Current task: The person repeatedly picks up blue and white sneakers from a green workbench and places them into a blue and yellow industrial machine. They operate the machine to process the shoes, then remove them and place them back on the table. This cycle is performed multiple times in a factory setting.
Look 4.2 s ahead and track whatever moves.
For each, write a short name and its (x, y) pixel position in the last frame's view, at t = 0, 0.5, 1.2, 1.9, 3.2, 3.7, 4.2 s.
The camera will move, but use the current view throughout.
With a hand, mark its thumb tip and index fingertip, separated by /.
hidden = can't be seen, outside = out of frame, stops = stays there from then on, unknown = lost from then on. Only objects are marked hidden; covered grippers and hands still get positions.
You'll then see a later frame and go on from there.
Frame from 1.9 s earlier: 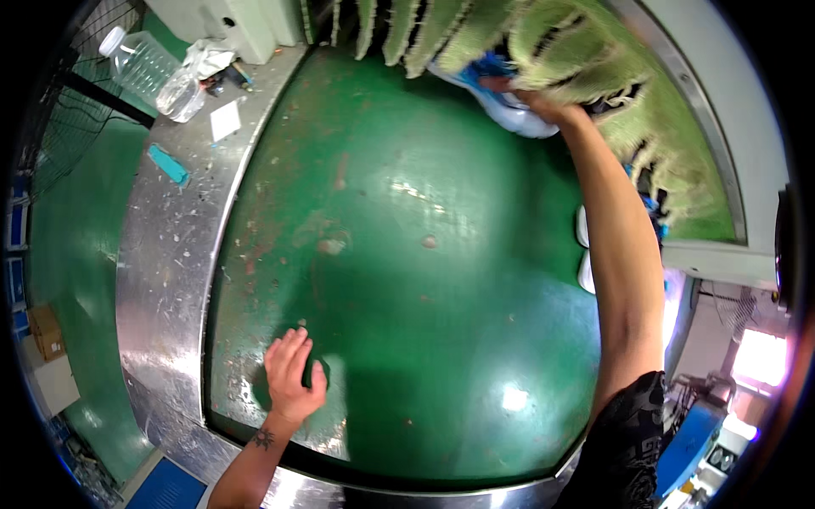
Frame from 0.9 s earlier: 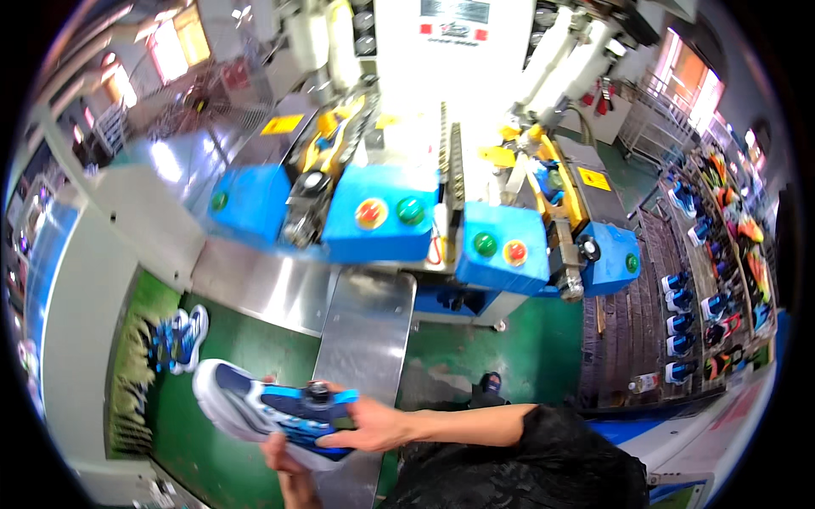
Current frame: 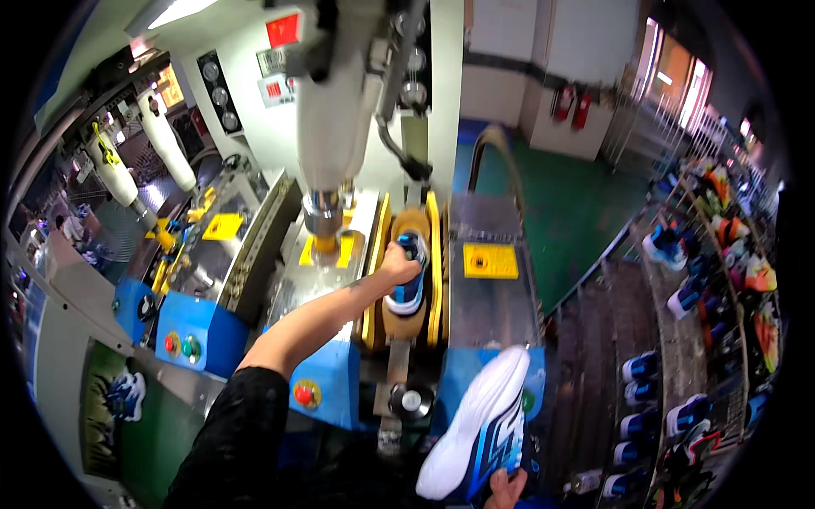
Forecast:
blue and white sneaker: (478, 430) (432, 260) (398, 257) (381, 318) hidden hidden hidden
blue and white sneaker: (406, 272) (241, 414) (242, 436) (189, 458) (196, 453) stops
left hand: (415, 262)/(398, 244) (235, 453)/(243, 426) (228, 441)/(238, 435) (197, 469)/(186, 461) unknown
right hand: (487, 471)/(496, 455) (438, 236)/(444, 241) (409, 268)/(429, 243) (231, 475)/(228, 470) outside outside outside

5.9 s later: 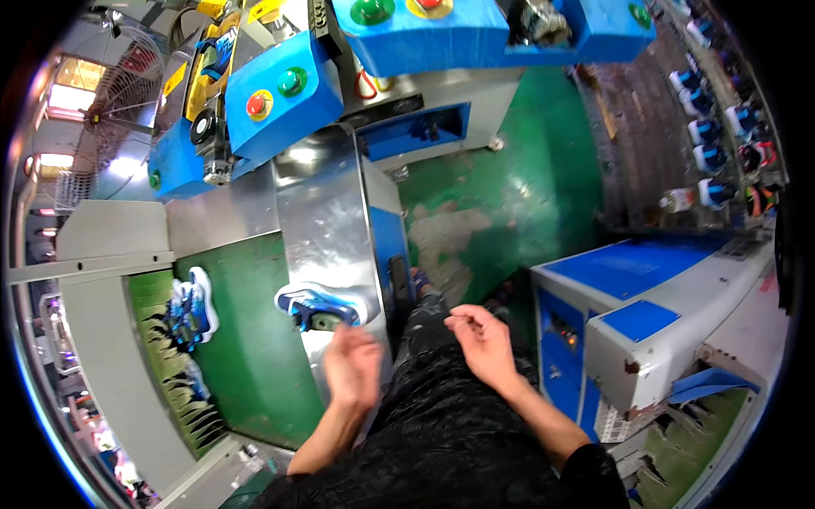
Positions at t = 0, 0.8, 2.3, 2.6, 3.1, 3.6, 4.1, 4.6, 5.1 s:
left hand: (338, 325)/(348, 334) (359, 283)/(363, 281) (304, 365)/(307, 361) (297, 388)/(287, 395) (305, 404)/(296, 410) (304, 400)/(296, 407) unknown
right hand: (457, 321)/(455, 311) (64, 241)/(68, 297) (261, 291)/(266, 295) (252, 297)/(245, 283) (289, 349)/(293, 342) (210, 329)/(215, 330) (208, 340)/(210, 339) (207, 312)/(224, 291) (211, 302)/(222, 296)

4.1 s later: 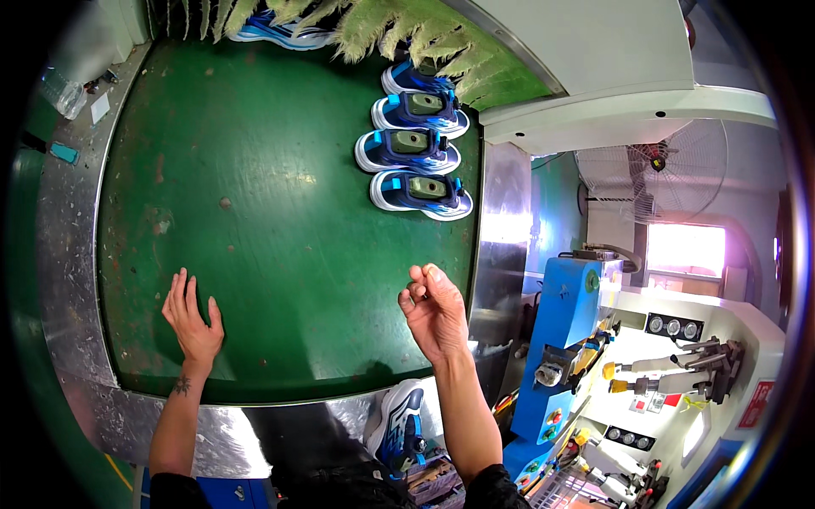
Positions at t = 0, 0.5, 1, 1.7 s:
blue and white sneaker: (422, 193) (422, 193) (455, 280) (511, 477)
right hand: (433, 273)/(428, 272) (428, 200)/(422, 216) (470, 297)/(450, 280) (504, 500)/(508, 472)

